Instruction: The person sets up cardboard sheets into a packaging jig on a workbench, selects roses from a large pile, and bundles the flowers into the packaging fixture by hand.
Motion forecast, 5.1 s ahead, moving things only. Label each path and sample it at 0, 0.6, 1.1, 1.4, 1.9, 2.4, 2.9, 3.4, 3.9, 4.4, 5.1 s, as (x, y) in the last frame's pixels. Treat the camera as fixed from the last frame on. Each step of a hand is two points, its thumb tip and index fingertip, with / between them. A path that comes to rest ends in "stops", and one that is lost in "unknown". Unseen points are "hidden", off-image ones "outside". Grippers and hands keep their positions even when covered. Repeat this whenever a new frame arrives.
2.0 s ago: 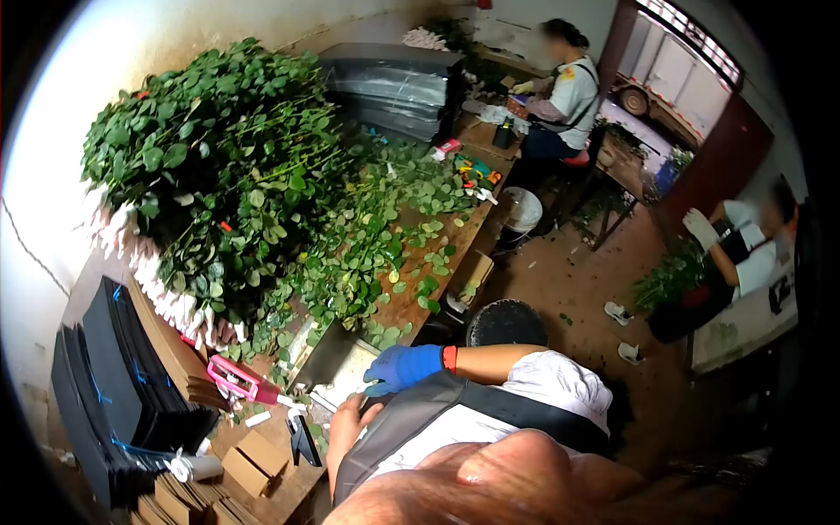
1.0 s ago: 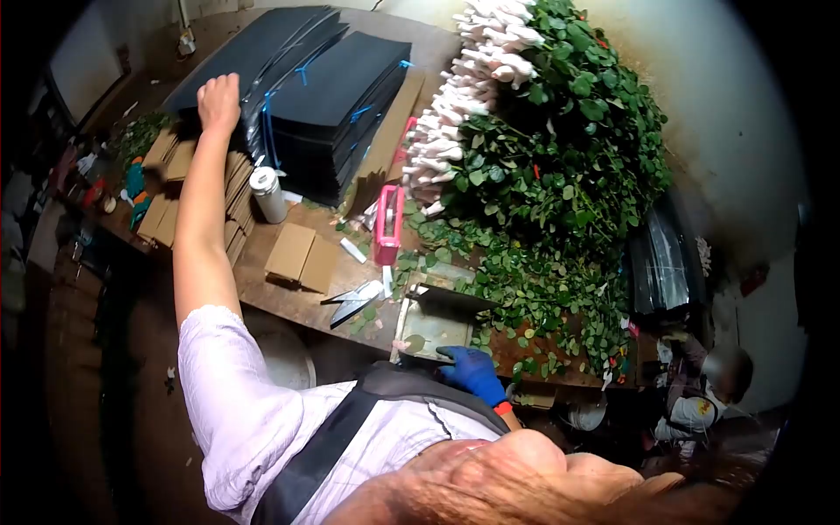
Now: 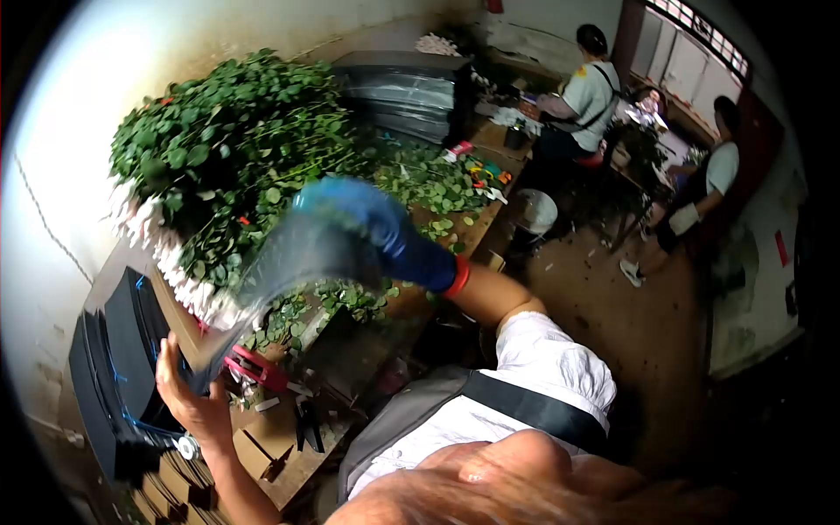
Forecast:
black corrugated sheet: (282, 269) (373, 325) (328, 373) (337, 371) (350, 363) (349, 365) (342, 345) stops
left hand: (208, 375)/(166, 342) (334, 371)/(364, 371) (322, 409)/(317, 422) (370, 379)/(348, 360) (368, 379)/(347, 369) (367, 382)/(344, 368) (360, 384)/(343, 356) (365, 386)/(343, 356) (369, 388)/(343, 355) (365, 389)/(343, 354) (370, 383)/(343, 358)
right hand: (328, 238)/(308, 202) (313, 281)/(312, 269) (322, 341)/(314, 333) (322, 346)/(312, 339) (326, 356)/(311, 343) (325, 369)/(299, 344) (375, 385)/(373, 382) (372, 384)/(369, 381) (373, 385)/(370, 382) stops

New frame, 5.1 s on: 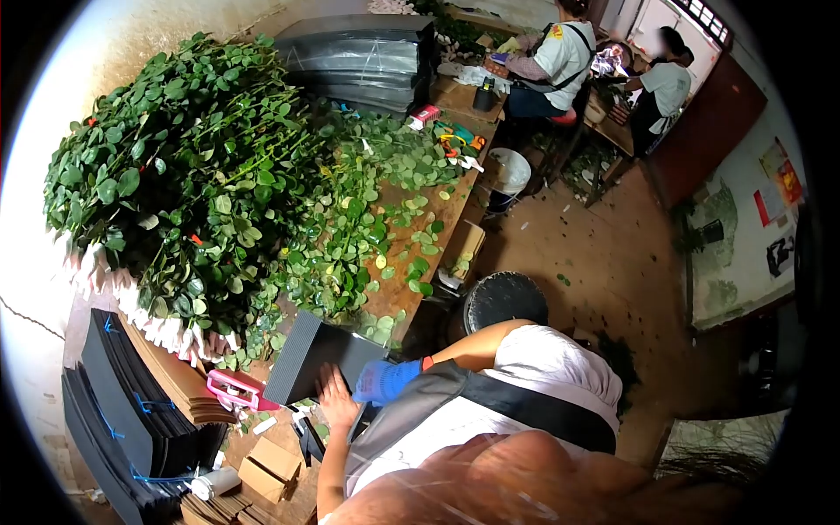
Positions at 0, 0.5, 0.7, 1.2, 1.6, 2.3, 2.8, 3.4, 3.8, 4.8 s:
right hand: (372, 401)/(362, 395) (367, 402)/(367, 397) (367, 403)/(361, 395) (371, 404)/(359, 394) (369, 401)/(362, 394) (375, 403)/(361, 396) (374, 399)/(366, 394) (373, 409)/(366, 404) (346, 411)/(327, 400) (269, 475)/(261, 479)

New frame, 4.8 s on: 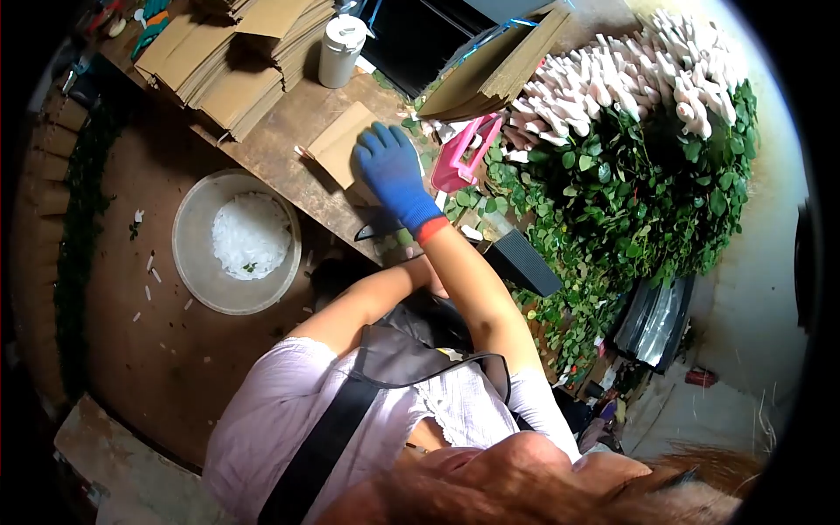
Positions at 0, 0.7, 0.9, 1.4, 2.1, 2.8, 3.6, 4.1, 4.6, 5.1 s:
black corrugated sheet: (492, 273) (477, 289) (482, 272) (473, 273) (494, 270) (474, 275) stops
small brown cardboard piece: (364, 164) (507, 205) (458, 279) (444, 268) (453, 259) (454, 278) (457, 277) (462, 273) (456, 275) (456, 277)
small bunch of loose roses: hidden hidden hidden hidden hidden hidden (717, 200) (706, 152) (714, 187) (701, 197)
left hand: (463, 294)/(479, 276) (451, 298)/(476, 274) (457, 297)/(465, 280) (430, 280)/(451, 255) (437, 291)/(462, 279) (443, 297)/(472, 286) (445, 298)/(472, 285) (451, 281)/(475, 286) (440, 295)/(469, 282) (439, 294)/(470, 282)
right hand: (365, 161)/(356, 144) (528, 243)/(535, 223) (478, 292)/(471, 284) (458, 276)/(453, 289) (484, 336)/(481, 311) (551, 302)/(568, 289) (692, 237)/(708, 233) (715, 160)/(725, 158) (715, 190)/(711, 190) (699, 188)/(696, 191)

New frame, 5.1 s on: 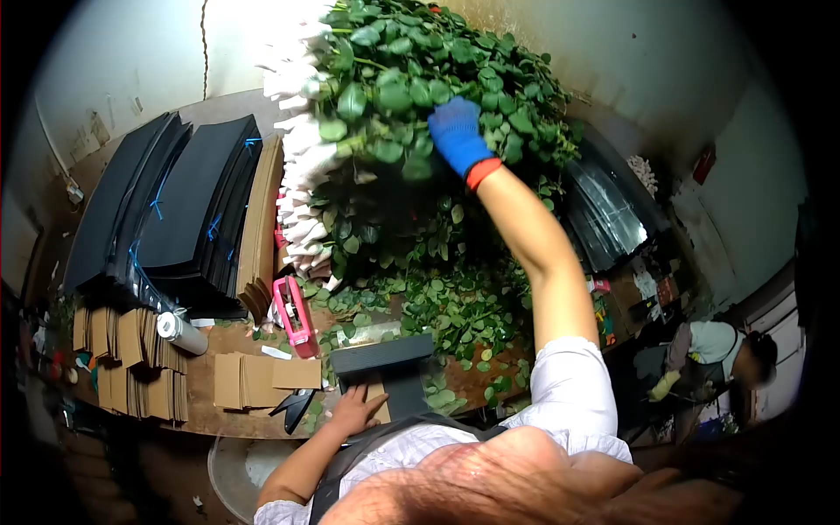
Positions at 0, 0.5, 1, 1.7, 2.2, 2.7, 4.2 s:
large bundle of roses: (440, 46) (440, 46) (410, 42) (425, 65) (445, 80) (463, 101) (462, 139)
red plastic tie: (434, 10) (434, 10) (434, 10) (434, 12) (473, 55) (486, 84) (470, 117)
small bunch of loose roses: (400, 138) (393, 141) (424, 125) (424, 125) hidden hidden hidden
left hand: (376, 421)/(387, 395) (398, 360)/(407, 320) (346, 83)/(344, 34) (336, 129)/(348, 80) (315, 165)/(332, 147) (411, 180)/(432, 115) (437, 109)/(452, 25)
right hand: (431, 116)/(437, 120) (429, 125)/(430, 125) (448, 45)/(455, 9) (448, 72)/(440, 59) (452, 130)/(461, 120) (455, 139)/(459, 135) (421, 211)/(434, 192)

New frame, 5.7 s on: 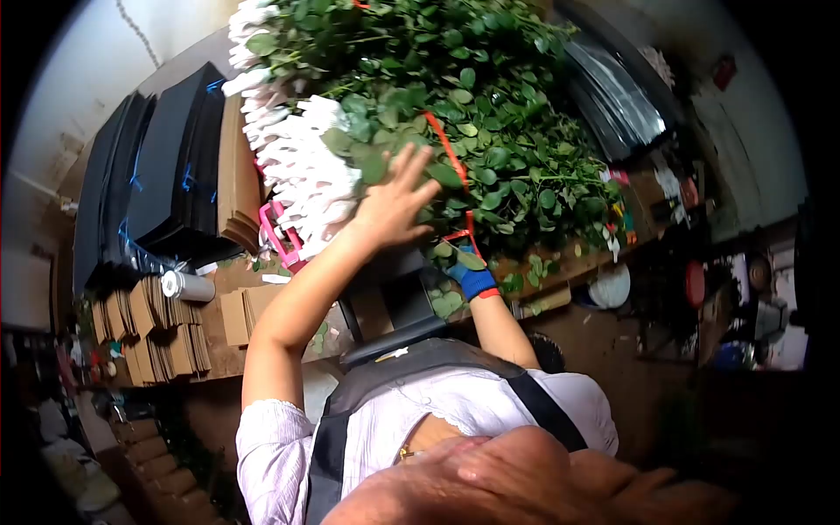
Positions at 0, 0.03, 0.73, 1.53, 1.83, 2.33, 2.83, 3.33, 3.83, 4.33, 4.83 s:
black corrugated sheet: (394, 302) (394, 302) (394, 302) (389, 298) (397, 313) (401, 307) (406, 307) (406, 315) (396, 307) stops
small brown cardboard piece: (371, 314) (371, 314) (371, 314) (377, 316) (383, 328) stops
large bundle of roses: (440, 177) (445, 176) (425, 166) (430, 184) stops
red plastic tie: (453, 157) (452, 163) (438, 129) (455, 174) (455, 174) (449, 145) (500, 99) (501, 161) (478, 155) (697, 146) hidden
left hand: (423, 224)/(434, 178) (422, 225)/(431, 182) (381, 217)/(375, 177) (386, 329)/(380, 295) (390, 345)/(386, 309) (390, 344)/(385, 309) (391, 343)/(387, 307) (392, 344)/(386, 305) (391, 347)/(384, 312) stops
right hand: (441, 242)/(445, 214) (445, 249)/(448, 221) (437, 178)/(455, 167) (411, 340)/(405, 327) (416, 358)/(408, 346) (441, 172)/(458, 164) (501, 102)/(500, 117) (659, 279)/(658, 270) (473, 156)/(475, 168) (700, 182)/(698, 176) (468, 213)/(459, 179)

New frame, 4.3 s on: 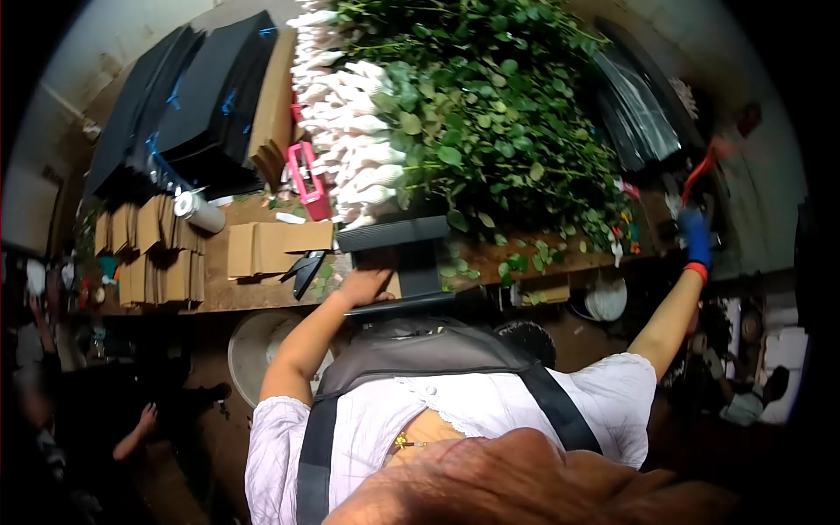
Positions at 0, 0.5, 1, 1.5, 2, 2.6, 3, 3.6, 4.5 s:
black corrugated sheet: (407, 266) (406, 266) (405, 284) (407, 267) (405, 267) (402, 263) stops
small brown cardboard piece: (390, 282) (388, 282) (389, 288) (389, 281) (389, 284) (381, 269) (382, 274) (380, 269) (380, 267)
rose with white bud sleeve: hidden (458, 171) (480, 187) (449, 27) (482, 157) (457, 275) (455, 279) (460, 277) (460, 274)
left hand: (393, 298)/(393, 264) (393, 298)/(392, 266) (392, 301)/(390, 270) (392, 299)/(394, 262) (393, 297)/(392, 265) (384, 302)/(383, 279) (385, 299)/(388, 287) stops
right hand: (704, 193)/(704, 189) (489, 179)/(487, 145) (528, 184)/(522, 171) (480, 56)/(488, 38) (521, 186)/(518, 167) (481, 282)/(483, 279) (478, 283)/(478, 273) (464, 147)/(465, 137) (478, 157)/(481, 140)

